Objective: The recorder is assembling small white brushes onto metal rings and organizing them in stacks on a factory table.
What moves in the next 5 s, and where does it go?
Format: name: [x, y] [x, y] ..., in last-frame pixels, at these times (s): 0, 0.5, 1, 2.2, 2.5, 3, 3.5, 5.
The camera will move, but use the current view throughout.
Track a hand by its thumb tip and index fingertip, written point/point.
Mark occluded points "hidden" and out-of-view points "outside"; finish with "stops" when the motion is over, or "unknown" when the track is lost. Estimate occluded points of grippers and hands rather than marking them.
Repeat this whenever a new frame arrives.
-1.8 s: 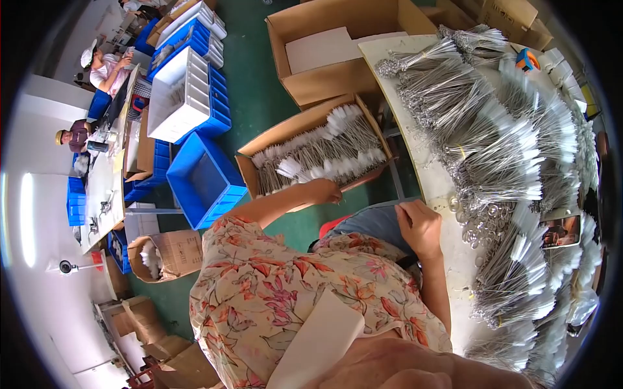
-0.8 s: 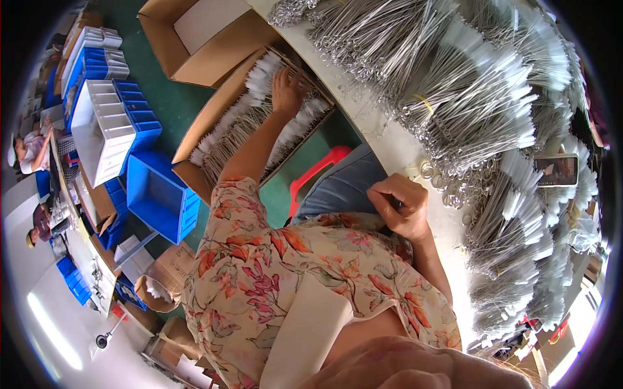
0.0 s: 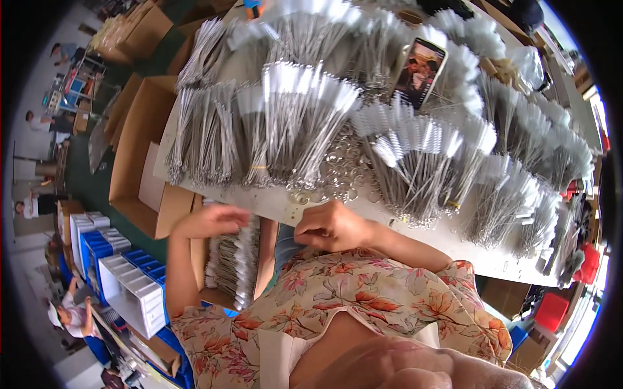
bunch of white wire brushes: hidden hidden outside [325, 4] [186, 96] [335, 125] [385, 154] [456, 263]
left hand: [237, 227]/[246, 216] [265, 43]/[255, 49] outside [313, 9]/[319, 11] [189, 104]/[198, 93] [335, 116]/[348, 116] [397, 144]/[396, 132] [348, 169]/[349, 164]
right hand: [308, 239]/[303, 237] [477, 93]/[476, 96] [445, 63]/[450, 64] [517, 84]/[516, 84] [528, 114]/[534, 123] [562, 98]/[551, 87] [440, 133]/[413, 125] [396, 267]/[397, 260]

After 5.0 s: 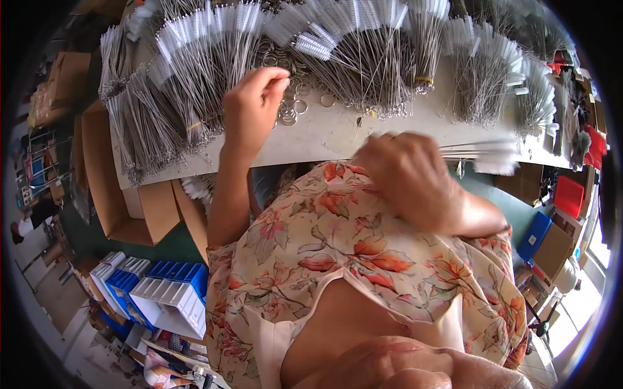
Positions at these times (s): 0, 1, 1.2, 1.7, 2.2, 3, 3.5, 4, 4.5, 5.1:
bunch of white wire brushes: [458, 154] [418, 108] [420, 107] [308, 96] [357, 133] [345, 132] stops
metal ring: [286, 78] [300, 92] [292, 98] [292, 87] [284, 123] [279, 134] [279, 134] [279, 134] [279, 134] hidden
bunch of thin white wire brushes: hidden hidden hidden hidden hidden outside [503, 82] [533, 93] [546, 115] [464, 0]
left hand: [285, 81]/[284, 75] [293, 94]/[293, 73] [291, 109]/[289, 78] [283, 93]/[281, 63] [256, 91]/[256, 73] [110, 102]/[112, 97] [141, 120]/[145, 125] [104, 119]/[103, 114] [131, 95]/[136, 87] [339, 52]/[344, 26]
right hand: [382, 174]/[381, 165] [322, 118]/[316, 106] [322, 126]/[314, 114] [306, 86]/[297, 89] [297, 130]/[296, 123] [433, 1]/[421, 4] [473, 62]/[479, 65] [553, 82]/[545, 75] [536, 103]/[538, 104] [488, 20]/outside

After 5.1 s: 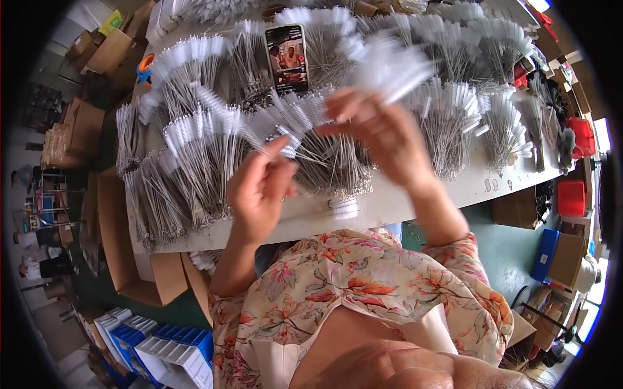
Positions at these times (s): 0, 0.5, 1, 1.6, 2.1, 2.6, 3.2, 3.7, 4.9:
bunch of white wire brushes: [319, 213] [319, 213] [319, 213] [319, 213] [334, 211] [268, 213] [246, 213] [234, 202] [156, 268]
metal ring: hidden hidden hidden [261, 217] [257, 217] [255, 205] [235, 208] [226, 182] [146, 272]
bunch of thin white wire brushes: [365, 92] [292, 208] [334, 206] [425, 213] [330, 215] [292, 218] [264, 214] [242, 195] [157, 269]
left hand: [286, 162]/[288, 140] [303, 184]/[298, 168] [307, 246]/[297, 163] [260, 219]/[255, 216] [249, 212]/[251, 210] [255, 206]/[259, 194] [234, 201]/[231, 182] [218, 175]/[229, 169] [140, 257]/[151, 250]
right hand: [386, 102]/[340, 99] [309, 133]/[292, 140] [305, 212]/[298, 207] [381, 212]/[378, 209] [283, 228]/[282, 225] [282, 217]/[281, 220] [253, 204]/[252, 201] [250, 184]/[248, 184] [227, 222]/[225, 216]

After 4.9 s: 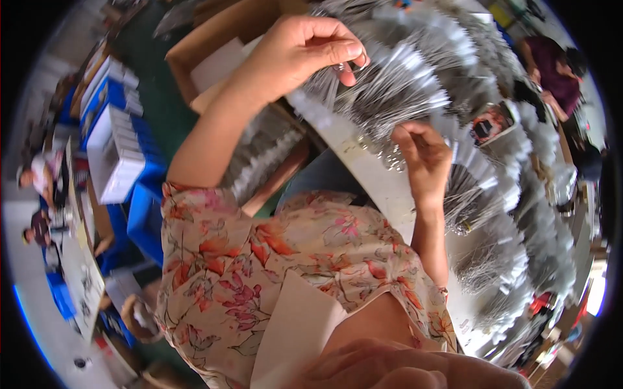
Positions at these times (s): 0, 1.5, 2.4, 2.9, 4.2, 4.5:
bunch of white wire brushes: hidden hidden [516, 132] [538, 180] [551, 239] [582, 201]
left hand: [359, 48]/[360, 60] [416, 32]/[406, 29] [456, 74]/[449, 70] [460, 61]/[455, 60] [356, 57]/[362, 70] [452, 103]/[455, 108]
right hand: [396, 132]/[398, 127] [511, 189]/[511, 185] [510, 135]/[509, 141] [532, 179]/[530, 179] [549, 237]/[548, 241] [579, 203]/[573, 190]

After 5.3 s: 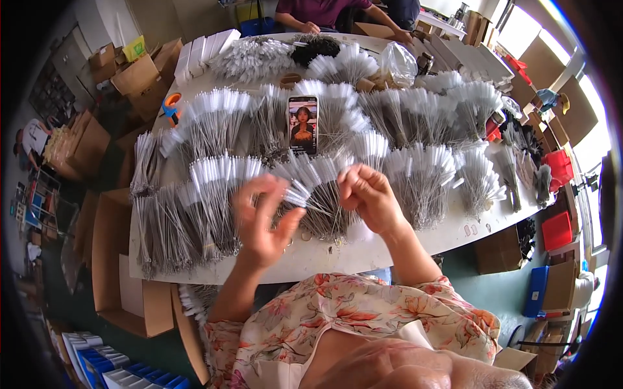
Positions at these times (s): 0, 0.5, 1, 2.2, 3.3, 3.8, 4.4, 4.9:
bunch of white wire brushes: [358, 206] [336, 268] [406, 254] [349, 242] [298, 247] [291, 246] [322, 259] [322, 259]
metal ring: hidden hidden [287, 238] [293, 248] [286, 243] [281, 241] [271, 267] [271, 267]
left hand: [302, 212]/[278, 180] [322, 274]/[319, 261] [286, 244]/[286, 239] [292, 250]/[293, 233] [286, 247]/[283, 231] [278, 243]/[279, 228] [217, 200]/[212, 203] [181, 218]/[174, 225]
right hand: [352, 173]/[343, 182] [322, 263]/[320, 269] [362, 256]/[365, 256] [307, 265]/[305, 258] [300, 245]/[296, 241] [292, 249]/[292, 246] [330, 203]/[329, 201] [356, 175]/[358, 173]

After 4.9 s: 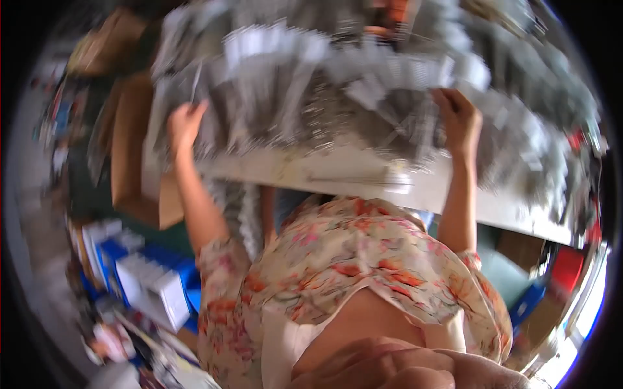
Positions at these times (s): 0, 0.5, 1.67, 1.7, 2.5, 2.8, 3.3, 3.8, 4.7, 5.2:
bunch of white wire brushes: [370, 180] [370, 180] [370, 180] [370, 180] [370, 180] [370, 180] [370, 180] [370, 180] [329, 160] [340, 145]
metal ring: [310, 175] [310, 175] [310, 175] [310, 175] [310, 175] [310, 175] [310, 175] [310, 175] [318, 156] [344, 137]
bunch of thin white wire brushes: [446, 83] [519, 147] [550, 148] [552, 147] [344, 116] [389, 154] [407, 168] [482, 203] [367, 173] [353, 147]
left hand: [204, 104]/[196, 111] [173, 96]/[176, 99] [197, 93]/[210, 90] [199, 91]/[212, 88] [370, 79]/[369, 70] [406, 123]/[423, 115] [395, 186]/[410, 122] [292, 145]/[288, 138] [312, 154]/[325, 147] [331, 144]/[339, 123]
right hand: [437, 94]/[438, 92] [496, 126]/[499, 128] [546, 147]/[546, 150] [549, 148]/[548, 151] [450, 113]/[433, 82] [432, 74]/[416, 68] [392, 155]/[386, 155] [444, 190]/[445, 185] [339, 171]/[335, 170] [353, 145]/[348, 141]

